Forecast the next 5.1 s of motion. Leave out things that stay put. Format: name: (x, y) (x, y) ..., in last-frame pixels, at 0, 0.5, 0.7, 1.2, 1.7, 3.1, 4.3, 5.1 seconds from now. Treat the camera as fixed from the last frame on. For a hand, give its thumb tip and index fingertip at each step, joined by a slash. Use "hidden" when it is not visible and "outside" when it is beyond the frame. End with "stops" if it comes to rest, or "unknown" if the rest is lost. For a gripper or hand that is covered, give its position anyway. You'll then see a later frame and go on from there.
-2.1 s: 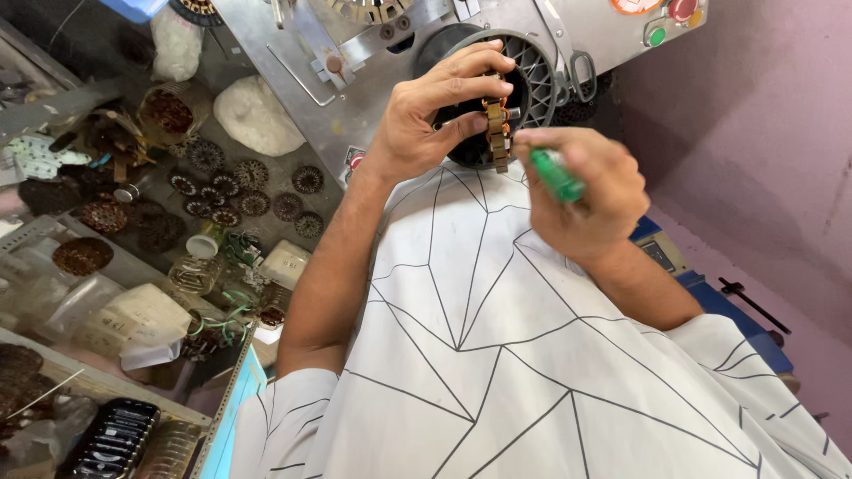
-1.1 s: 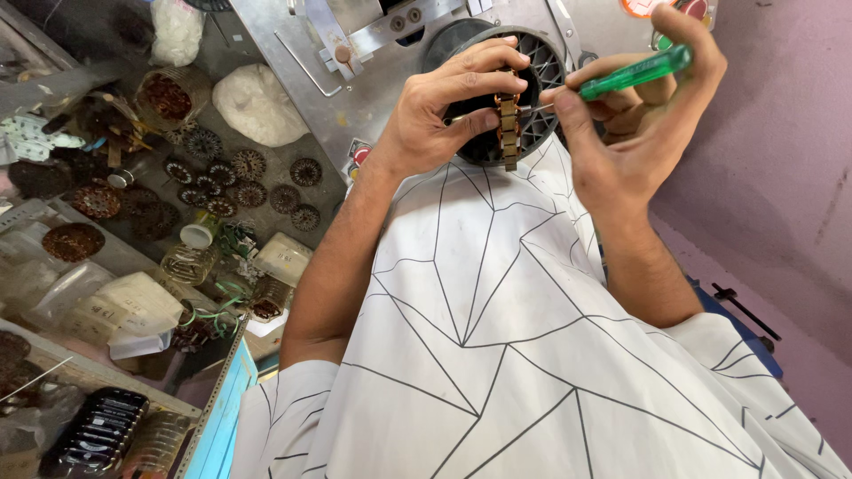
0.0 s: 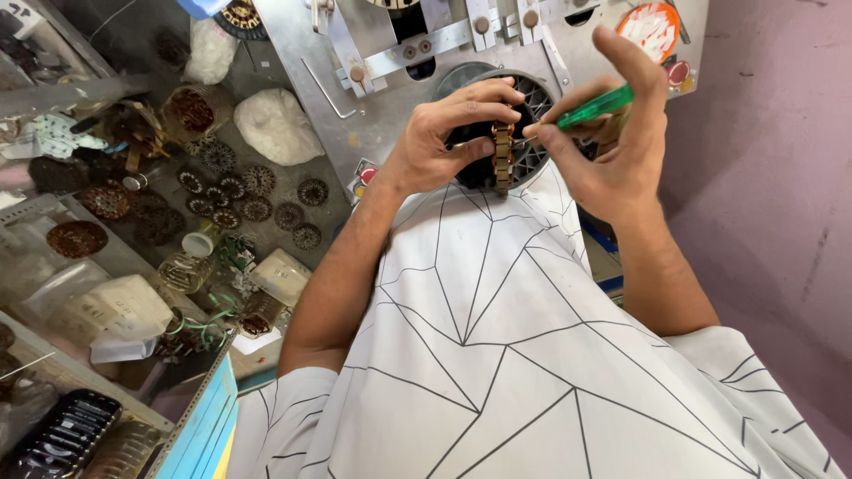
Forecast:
copper-wound stator with shaft: (502, 146) (490, 149) (486, 145) (485, 147) (489, 148) (499, 136) (525, 123) (503, 122)
green-handled screwdriver: (570, 118) (572, 118) (528, 107) (520, 106) (522, 108) (582, 121) (641, 20) (582, 150)
left hand: (499, 153)/(515, 120) (471, 155)/(499, 119) (470, 144)/(492, 113) (475, 147)/(491, 120) (475, 143)/(496, 111) (494, 136)/(507, 108) (511, 97)/(523, 97) (537, 123)/(531, 96)
right hand: (538, 125)/(609, 51) (536, 124)/(551, 89) (503, 135)/(505, 119) (498, 143)/(508, 126) (502, 137)/(509, 118) (525, 122)/(518, 86) (632, 6)/outside (543, 127)/(555, 119)

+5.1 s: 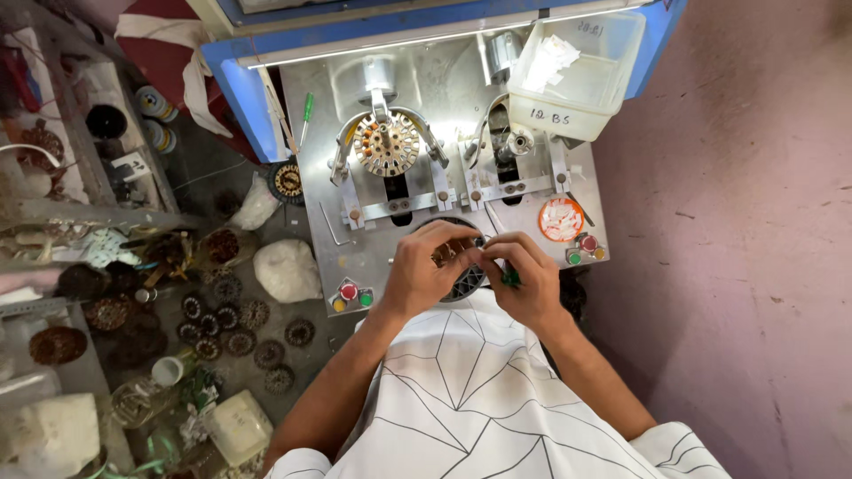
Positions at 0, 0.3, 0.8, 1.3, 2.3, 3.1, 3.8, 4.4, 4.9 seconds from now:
copper-wound stator with shaft: (454, 249) (423, 265) (423, 265) (426, 265) (426, 260) (420, 271) (420, 273) (417, 265) (424, 261)
green-handled screwdriver: (510, 277) (497, 304) (472, 314) (478, 295) (461, 297) (477, 267) (480, 273) (477, 272) (494, 268)
small white insulation piece: (481, 246) (473, 252) (462, 261) (451, 270) (442, 268) hidden hidden hidden hidden
left hand: (475, 251)/(472, 234) (453, 279)/(452, 267) (435, 297)/(436, 290) (416, 268)/(433, 236) (427, 267)/(439, 248) (426, 282)/(435, 255) (424, 281)/(436, 258) (418, 279)/(431, 242) (452, 299)/(440, 228)
right hand: (484, 259)/(490, 252) (466, 279)/(468, 274) (448, 298)/(450, 294) (454, 279)/(460, 271) (447, 274)/(446, 267) (450, 285)/(454, 272) (449, 285)/(454, 273) (455, 269)/(466, 240) (477, 268)/(528, 254)

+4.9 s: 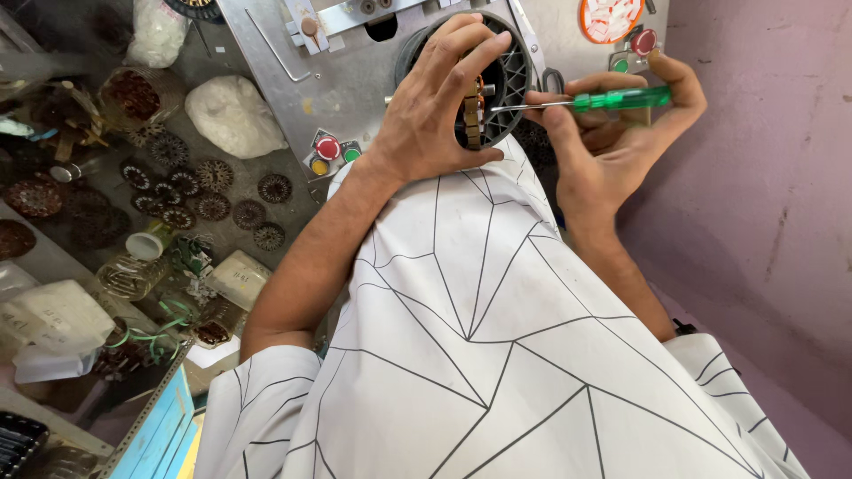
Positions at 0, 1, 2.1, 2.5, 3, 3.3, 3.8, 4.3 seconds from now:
copper-wound stator with shaft: (474, 104) (483, 98) (486, 107) (488, 107) (489, 104) (486, 105) (494, 103) (488, 110)
green-handled screwdriver: (586, 101) (501, 168) (543, 109) (578, 86) (540, 111) (651, 52) outside outside
left hand: (504, 151)/(502, 41) (481, 112)/(491, 74) (482, 120)/(496, 82) (485, 113)/(501, 81) (485, 110)/(499, 78) (479, 105)/(498, 71) (482, 96)/(502, 60) (474, 109)/(497, 65)
right hand: (559, 104)/(648, 68) (478, 175)/(487, 193) (516, 108)/(571, 109) (545, 76)/(617, 70) (517, 102)/(562, 108) outside outside outside

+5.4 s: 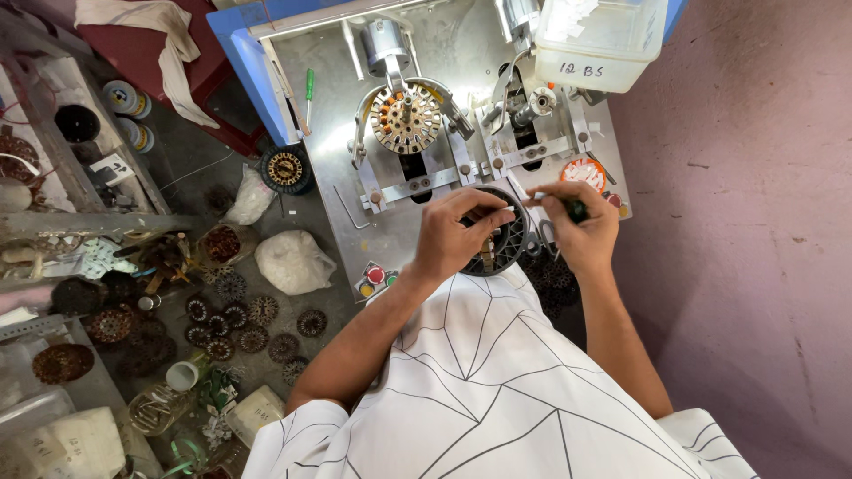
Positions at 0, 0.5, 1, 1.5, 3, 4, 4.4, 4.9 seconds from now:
copper-wound stator with shaft: (489, 246) (489, 246) (489, 246) (489, 246) (489, 246) (472, 232) stops
green-handled screwdriver: (575, 210) (598, 172) (538, 234) (520, 238) (550, 244) (520, 249) (519, 251) (522, 234)
small white insulation piece: (510, 209) (496, 217) (489, 227) (491, 236) (512, 231) (485, 231) (485, 232) hidden
left hand: (510, 215)/(503, 203) (487, 221)/(486, 215) (484, 231)/(481, 223) (486, 238)/(483, 229) (426, 144)/(395, 116) (476, 241)/(483, 216) stops
right hand: (547, 200)/(546, 193) (577, 165)/(583, 161) (498, 231)/(496, 218) (498, 233)/(498, 229) (516, 237)/(522, 228) (492, 237)/(492, 228) (492, 238)/(492, 231) (490, 246)/(493, 231)

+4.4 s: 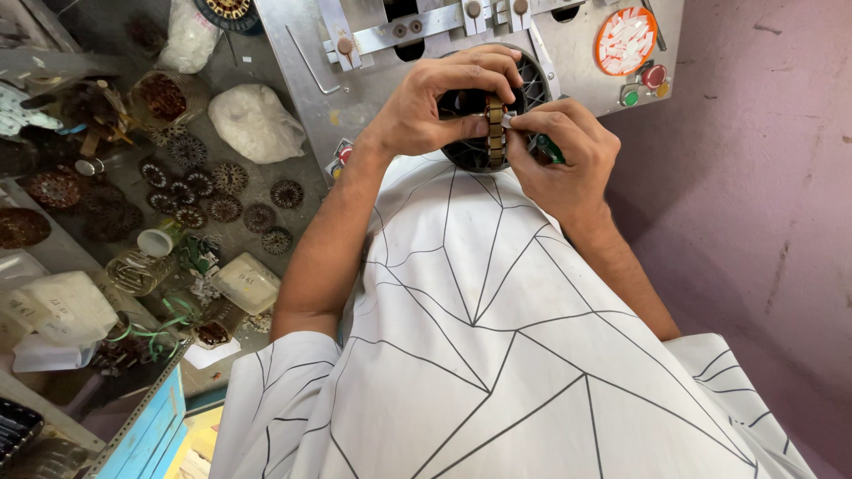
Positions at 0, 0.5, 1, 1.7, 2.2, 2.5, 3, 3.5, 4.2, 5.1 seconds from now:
copper-wound stator with shaft: (495, 125) (482, 128) (448, 139) (461, 125) (510, 112) (525, 97) (531, 98) (535, 96) (529, 108) (528, 114)
green-handled screwdriver: (550, 149) (555, 125) (557, 105) (556, 124) (606, 111) (601, 115) (548, 161) (569, 119) (577, 70) (624, 21)
left hand: (488, 137)/(505, 102) (493, 135)/(508, 101) (487, 150)/(506, 103) (489, 127)/(505, 99) (512, 176)/(532, 53) (517, 161)/(532, 53) (500, 119)/(517, 88) (504, 127)/(518, 90) (504, 118)/(516, 91) (495, 108)/(521, 75)
right hand: (515, 128)/(519, 119) (510, 138)/(517, 117) (518, 137)/(521, 117) (518, 131)/(520, 114) (628, 87)/(656, 57) (575, 115)/(662, 85) (527, 146)/(577, 168) (542, 114)/(599, 110) (553, 79)/(606, 32) (603, 24)/(613, 23)

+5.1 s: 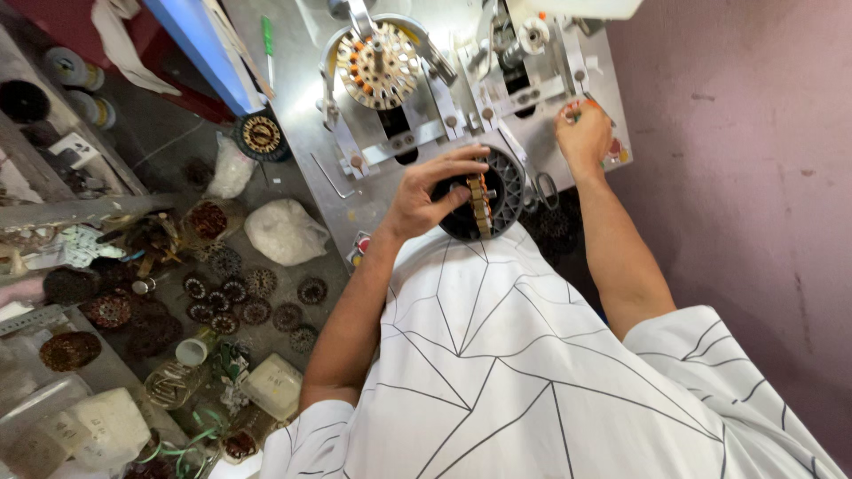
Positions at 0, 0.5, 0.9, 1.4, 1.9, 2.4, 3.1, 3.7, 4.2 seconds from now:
copper-wound stator with shaft: (479, 197) (474, 205) (471, 213) (471, 213) (471, 213) (471, 213) (471, 213) (473, 205) (473, 200)
green-handled screwdriver: (575, 116) (582, 124) (579, 162) (551, 196) (556, 190) (550, 178) (532, 216) (536, 216) (530, 227)
small white insulation piece: hidden hidden hidden (504, 192) (476, 189) (469, 194) (484, 203) (492, 197) (491, 202)
left hand: (469, 193)/(483, 168) (467, 197)/(481, 172) (495, 186)/(493, 164) (499, 195)/(493, 185) (467, 190)/(463, 185) (461, 194)/(459, 189) (477, 205)/(476, 198) (468, 199)/(467, 175) (472, 210)/(486, 178)
right hand: (559, 120)/(567, 118) (573, 122)/(579, 120) (542, 155)/(553, 144) (503, 199)/(511, 187) (518, 183)/(514, 176) (522, 174)/(525, 166) (492, 205)/(492, 194) (499, 202)/(503, 191) (497, 207)/(499, 199)

